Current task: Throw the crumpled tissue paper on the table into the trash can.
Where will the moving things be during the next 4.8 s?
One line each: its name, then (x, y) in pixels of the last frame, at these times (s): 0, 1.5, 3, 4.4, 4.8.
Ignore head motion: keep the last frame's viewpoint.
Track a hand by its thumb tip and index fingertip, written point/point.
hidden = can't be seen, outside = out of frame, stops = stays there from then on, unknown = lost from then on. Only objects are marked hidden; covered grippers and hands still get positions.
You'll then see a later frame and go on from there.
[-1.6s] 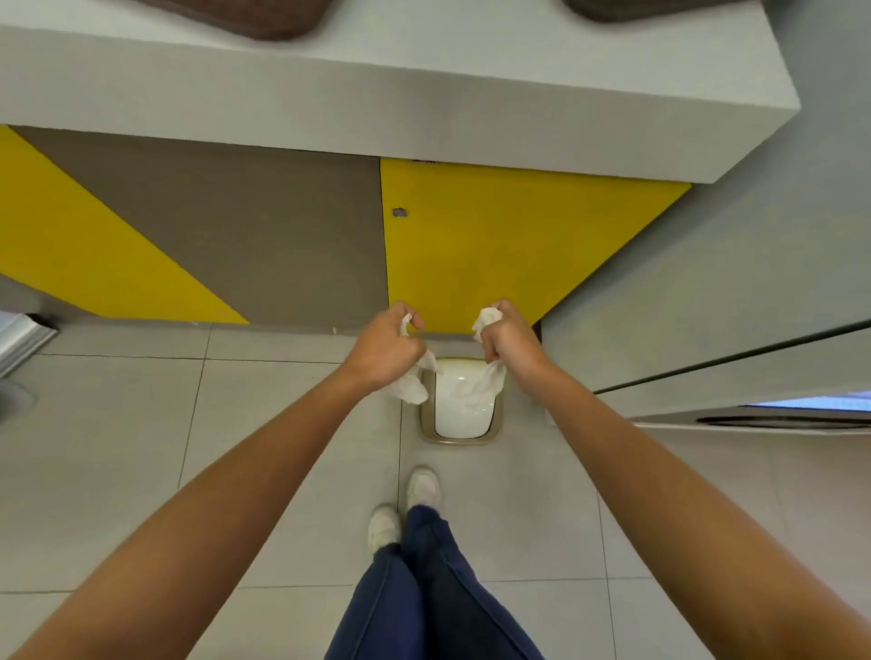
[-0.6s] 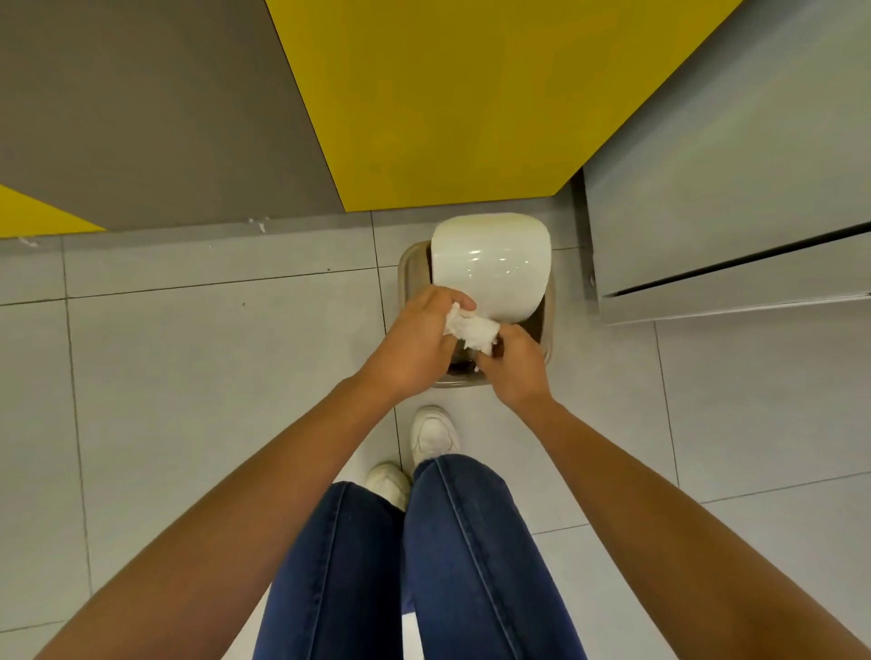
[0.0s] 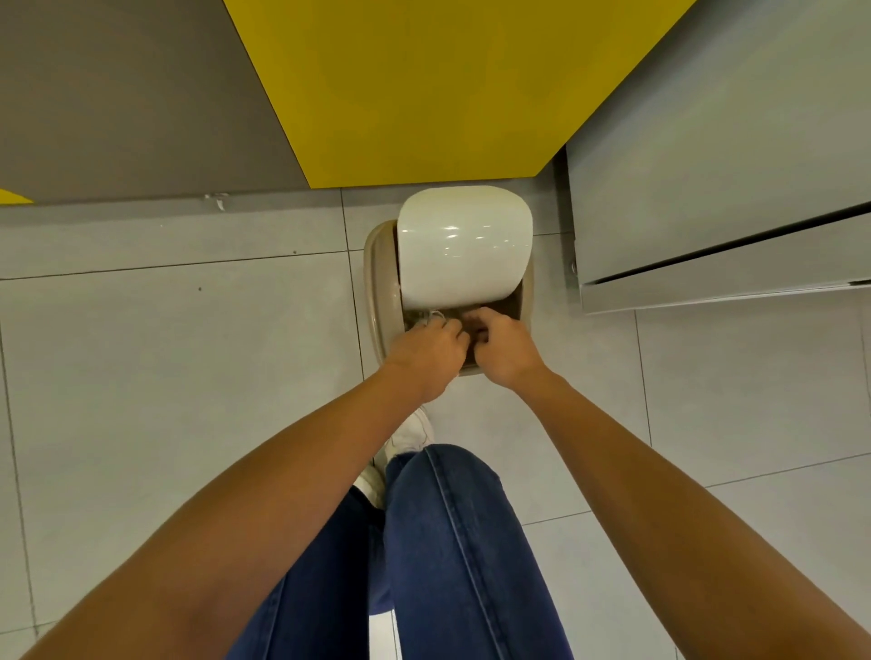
white swing lid of trash can: (464, 246) (455, 294) stops

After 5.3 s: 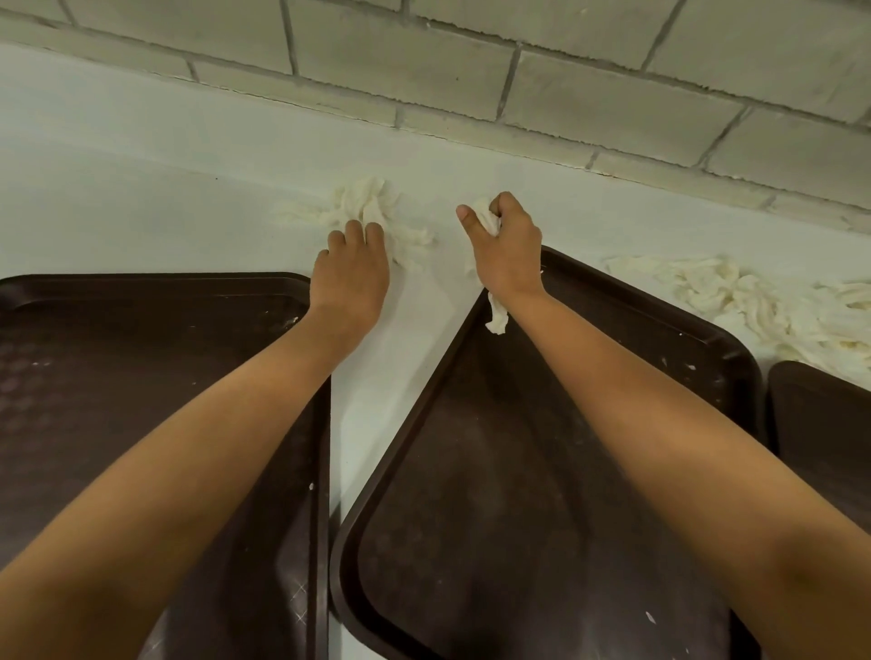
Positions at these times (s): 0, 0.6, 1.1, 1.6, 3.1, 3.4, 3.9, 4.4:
crumpled white tissue: (391, 237) (404, 250) (447, 312) (549, 405) outside outside outside outside
twisted white tissue strip: (489, 272) (487, 326) (536, 374) (720, 528) hidden hidden outside outside
left hand: (363, 275)/(366, 230) (395, 192)/(381, 245) (450, 223)/(423, 287) (566, 363)/(538, 400) unknown
right hand: (463, 204)/(489, 227) (455, 202)/(454, 242) (512, 228)/(493, 291) (653, 358)/(633, 406) unknown

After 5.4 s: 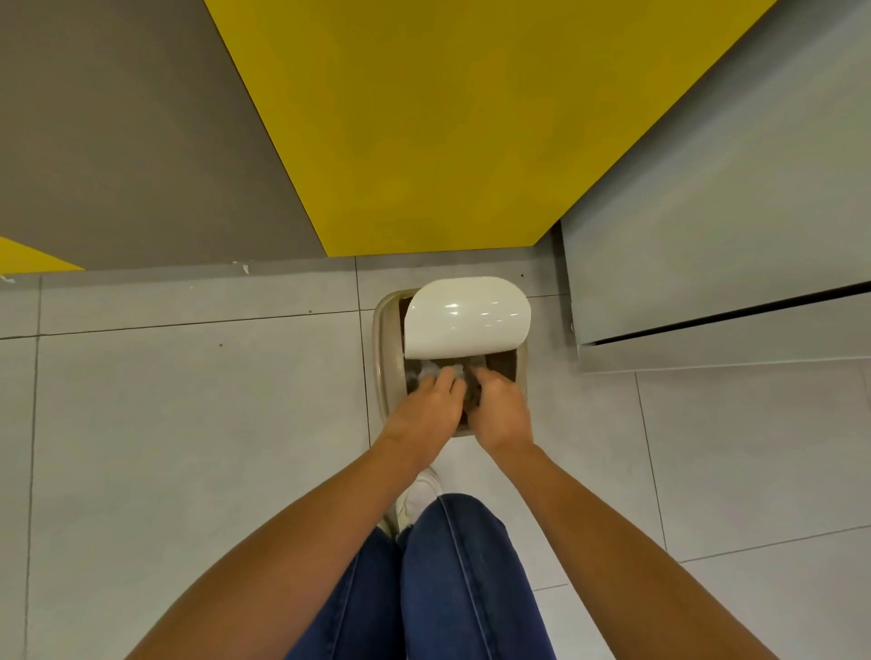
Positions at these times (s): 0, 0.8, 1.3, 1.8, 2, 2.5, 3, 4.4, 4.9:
white swing lid of trash can: (467, 317) (460, 343) stops
left hand: (444, 408)/(462, 370) (440, 389)/(419, 339) unknown
right hand: (464, 393)/(464, 369) (469, 413)/(458, 363) unknown

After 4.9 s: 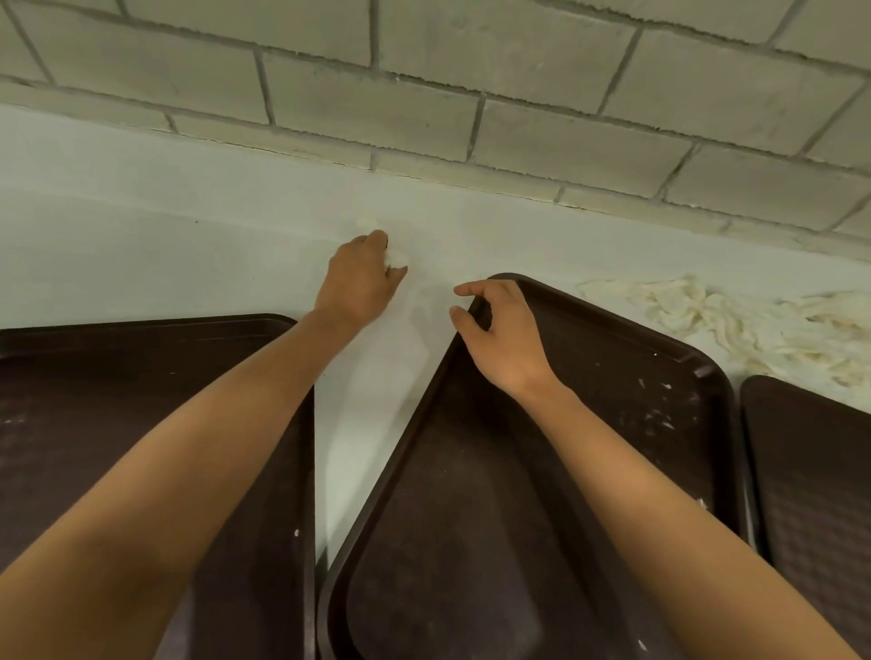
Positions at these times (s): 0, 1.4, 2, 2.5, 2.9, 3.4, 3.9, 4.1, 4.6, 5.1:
crumpled white tissue: (382, 252) (604, 292) (629, 290) (675, 310) (722, 396) outside outside hidden hidden outside
ragged white tissue strips: (653, 301) (635, 305) (708, 263) (740, 351) (775, 440) outside outside outside outside outside
left hand: (397, 258)/(382, 264) (611, 279)/(597, 299) (638, 275)/(623, 294) (679, 286)/(660, 314) (713, 358)/(693, 392) (858, 569)/(842, 626) outside unknown
right hand: (452, 305)/(451, 286) (648, 302)/(652, 291) (737, 236)/(751, 251) (798, 249)/(798, 309) (807, 350)/(852, 413) outside outside outside unknown

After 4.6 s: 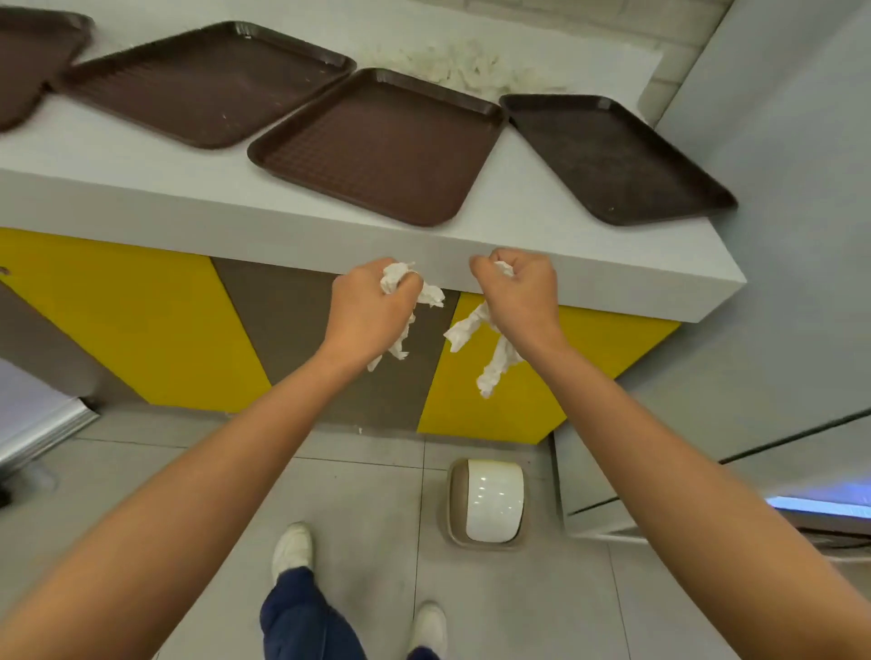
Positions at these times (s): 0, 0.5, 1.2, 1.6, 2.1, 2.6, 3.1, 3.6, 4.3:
white swing lid of trash can: (494, 501) (494, 501) (494, 501) (497, 488) (500, 477) (495, 479) (494, 480) (496, 478) (495, 489)
crumpled white tissue: (406, 286) (469, 388) (481, 472) (482, 498) (500, 519) (491, 558) (489, 556) (491, 543) hidden
ragged white tissue strips: (485, 332) (533, 425) (518, 482) (497, 519) hidden hidden hidden hidden hidden
left hand: (404, 273)/(405, 300) (466, 376)/(467, 400) (481, 465)/(482, 468) (482, 488)/(484, 490) (497, 518)/(503, 506) (489, 536)/(492, 521) (492, 529)/(489, 530) (487, 531)/(490, 519) (484, 501)/(490, 491)
right hand: (475, 259)/(503, 284) (531, 357)/(547, 388) (522, 494)/(519, 470) (498, 521)/(495, 512) (500, 520)/(492, 514) (508, 536)/(502, 517) (505, 540)/(496, 522) (508, 540)/(501, 519) (511, 508)/(501, 493)

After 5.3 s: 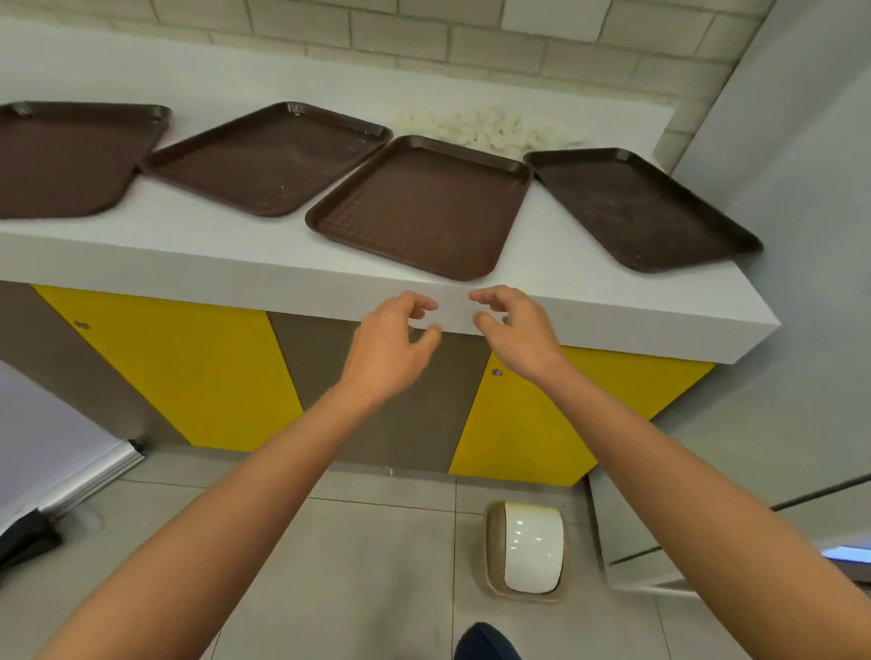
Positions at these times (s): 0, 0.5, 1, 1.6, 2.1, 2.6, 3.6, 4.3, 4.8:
long white tissue wad: (438, 127) (438, 127) (438, 127) (438, 127) (425, 124) (423, 124) (400, 111) (400, 103) (403, 116)
crumpled white tissue: (476, 127) (476, 127) (476, 127) (476, 127) (476, 127) (476, 127) (444, 128) (451, 101) (455, 107)
left hand: (438, 322)/(435, 304) (432, 189)/(429, 176) (431, 143)/(430, 133) (412, 114)/(408, 103) (430, 131)/(409, 106) (407, 113)/(401, 119) (397, 80)/(396, 81) (401, 69)/(395, 72) (407, 83)/(401, 80)
right hand: (476, 310)/(467, 292) (465, 191)/(459, 178) (455, 147)/(453, 137) (445, 121)/(447, 115) (444, 122)/(445, 115) (448, 117)/(449, 108) (441, 109)/(443, 107) (446, 81)/(448, 87) (445, 91)/(450, 93)

